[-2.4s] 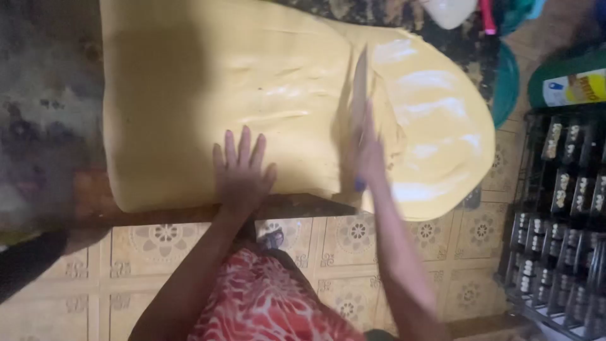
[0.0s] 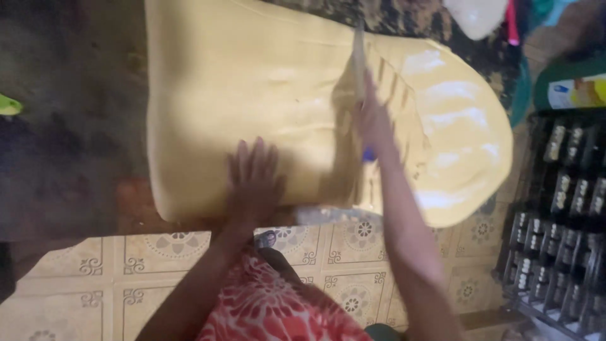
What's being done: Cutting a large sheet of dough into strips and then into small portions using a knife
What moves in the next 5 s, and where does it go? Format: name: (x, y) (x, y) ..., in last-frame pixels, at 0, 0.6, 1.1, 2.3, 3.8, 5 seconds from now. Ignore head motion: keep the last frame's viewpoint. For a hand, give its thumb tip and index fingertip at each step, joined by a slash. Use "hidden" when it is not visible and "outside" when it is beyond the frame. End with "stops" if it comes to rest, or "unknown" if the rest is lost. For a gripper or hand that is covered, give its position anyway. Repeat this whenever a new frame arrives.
knife with blue handle: (363, 90) (336, 234) (347, 179) (327, 234) (306, 101) (279, 226)
left hand: (283, 175)/(275, 148) (286, 188)/(278, 159) (277, 186)/(268, 156) (261, 194)/(252, 162) (234, 180)/(225, 150) (162, 190)/(137, 157)
right hand: (358, 104)/(370, 73) (331, 251)/(330, 230) (336, 200)/(352, 164) (320, 248)/(337, 217) (302, 126)/(310, 91) (273, 242)/(288, 207)

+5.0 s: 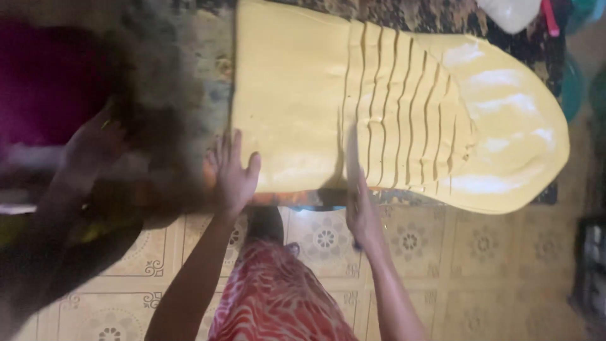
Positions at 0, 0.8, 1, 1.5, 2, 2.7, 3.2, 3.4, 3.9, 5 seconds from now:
knife with blue handle: (354, 183) (331, 137) (325, 239) (319, 97) (320, 65) (315, 199) (292, 22) (302, 81) (303, 271) (283, 168)
left hand: (256, 157)/(238, 131) (250, 150)/(234, 127) (252, 155)/(233, 133) (251, 154)/(231, 125) (247, 152)/(230, 121) (250, 167)/(230, 140) (242, 149)/(230, 127) (241, 153)/(228, 129) (243, 169)/(229, 142) (248, 168)/(228, 139)
right hand: (350, 197)/(362, 166) (341, 124)/(331, 107) (322, 247)/(324, 227) (317, 120)/(322, 85) (308, 67)/(316, 35) (314, 226)/(318, 194) (287, 26)/(291, 10) (294, 83)/(294, 51) (301, 278)/(302, 249) (283, 184)/(282, 163)

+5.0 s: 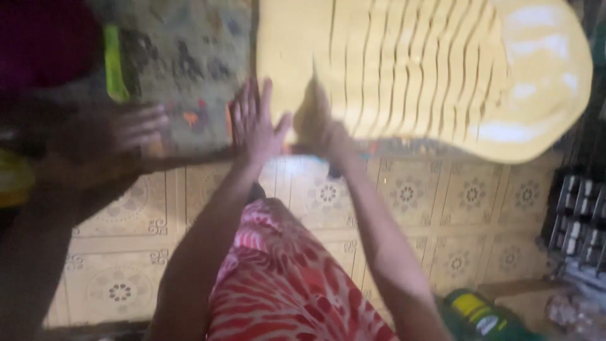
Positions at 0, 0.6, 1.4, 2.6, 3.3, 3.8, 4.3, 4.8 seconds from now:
knife with blue handle: (323, 118) (316, 88) (306, 70) (354, 106) (417, 170) (421, 217) (344, 154) outside
large yellow dough sheet: (417, 68) (417, 68) (417, 68) (409, 68) (404, 57) (408, 57) (394, 62) (394, 62)
left hand: (289, 117)/(268, 82) (277, 116)/(265, 83) (274, 117)/(260, 84) outside (257, 58)/(254, 49) (247, 123)/(245, 120) (238, 145)/(230, 151) (227, 128)/(223, 115)
right hand: (324, 136)/(321, 113) (305, 117)/(321, 67) (292, 73)/(293, 32) (346, 128)/(368, 94) (409, 184)/(433, 158) (416, 227)/(431, 203) (336, 171)/(350, 135) outside

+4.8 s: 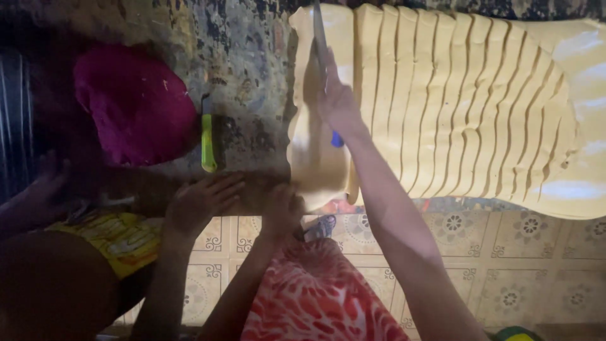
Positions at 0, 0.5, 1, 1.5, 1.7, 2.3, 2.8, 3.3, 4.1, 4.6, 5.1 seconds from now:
knife with blue handle: (326, 69) (316, 85) (321, 266) (337, 118) (333, 50) (348, 274) (349, 48) (343, 235) (357, 46) (354, 239) (460, 144)
left hand: (299, 200)/(296, 188) (295, 196)/(297, 185) (295, 209)/(297, 199) (299, 196)/(290, 185) (300, 194)/(292, 189) (300, 205)/(294, 191) (296, 188)/(290, 186) (298, 200)/(295, 188) (296, 185)/(290, 183) (298, 204)/(288, 185) (287, 104)/(278, 84)
right hand: (331, 88)/(325, 78) (316, 93)/(319, 58) (324, 298)/(322, 267) (331, 144)/(344, 112) (329, 65)/(329, 30) (345, 296)/(343, 258) (344, 60)/(343, 28) (344, 255)/(344, 250) (355, 60)/(354, 24) (356, 266)/(356, 238) (444, 194)/(456, 174)

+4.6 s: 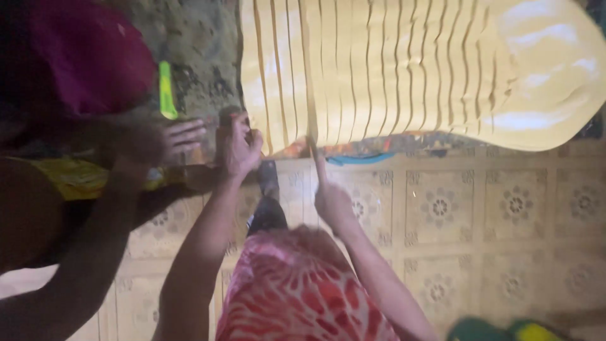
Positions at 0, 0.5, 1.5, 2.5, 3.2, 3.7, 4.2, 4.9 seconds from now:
knife with blue handle: (323, 180) (407, 71) (411, 73) stops
long yellow dough strip: (252, 74) (255, 80) (229, 128) (302, 85) (305, 79) stops
small dough piece: hidden hidden hidden hidden (206, 109) (162, 68) stops
left hand: (257, 134)/(246, 114) (240, 41)/(230, 22) (235, 173)/(223, 175) (237, 150)/(226, 155) (218, 111)/(205, 111) (246, 152)/(248, 156) (248, 130)/(242, 125) (246, 128)/(252, 151)
right hand: (323, 194)/(320, 168) (397, 111)/(404, 90) (238, 102)/(247, 70) (245, 171)/(215, 138) (258, 164)/(261, 158) (257, 169)/(244, 154) (285, 163)/(282, 162) (266, 162)/(267, 151)

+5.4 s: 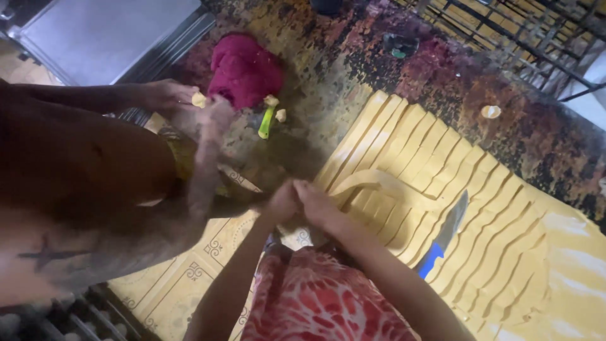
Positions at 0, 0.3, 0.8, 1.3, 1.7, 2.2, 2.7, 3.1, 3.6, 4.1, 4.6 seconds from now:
long yellow dough strip: (362, 177) (361, 179) (363, 178) (358, 184) (361, 182) (362, 182) (366, 181) (371, 196) (368, 190) (367, 197) (358, 200)
left hand: (295, 191)/(293, 178) (299, 184)/(293, 198) (309, 190)/(299, 166) (298, 172)/(299, 189) (304, 180)/(299, 177) (301, 165)/(296, 175) (308, 184)/(308, 197) (304, 166)/(296, 155) (312, 178)/(304, 193) (320, 195)/(315, 192) (300, 154)/(291, 155)
right hand: (294, 204)/(292, 185) (303, 212)/(302, 203) (308, 191)/(305, 175) (303, 224)/(306, 215) (301, 198)/(302, 180) (301, 217)/(305, 209) (303, 214)/(306, 200) (304, 205)/(308, 194) (306, 212)/(315, 202) (321, 205)/(311, 186) (304, 221)/(302, 209)

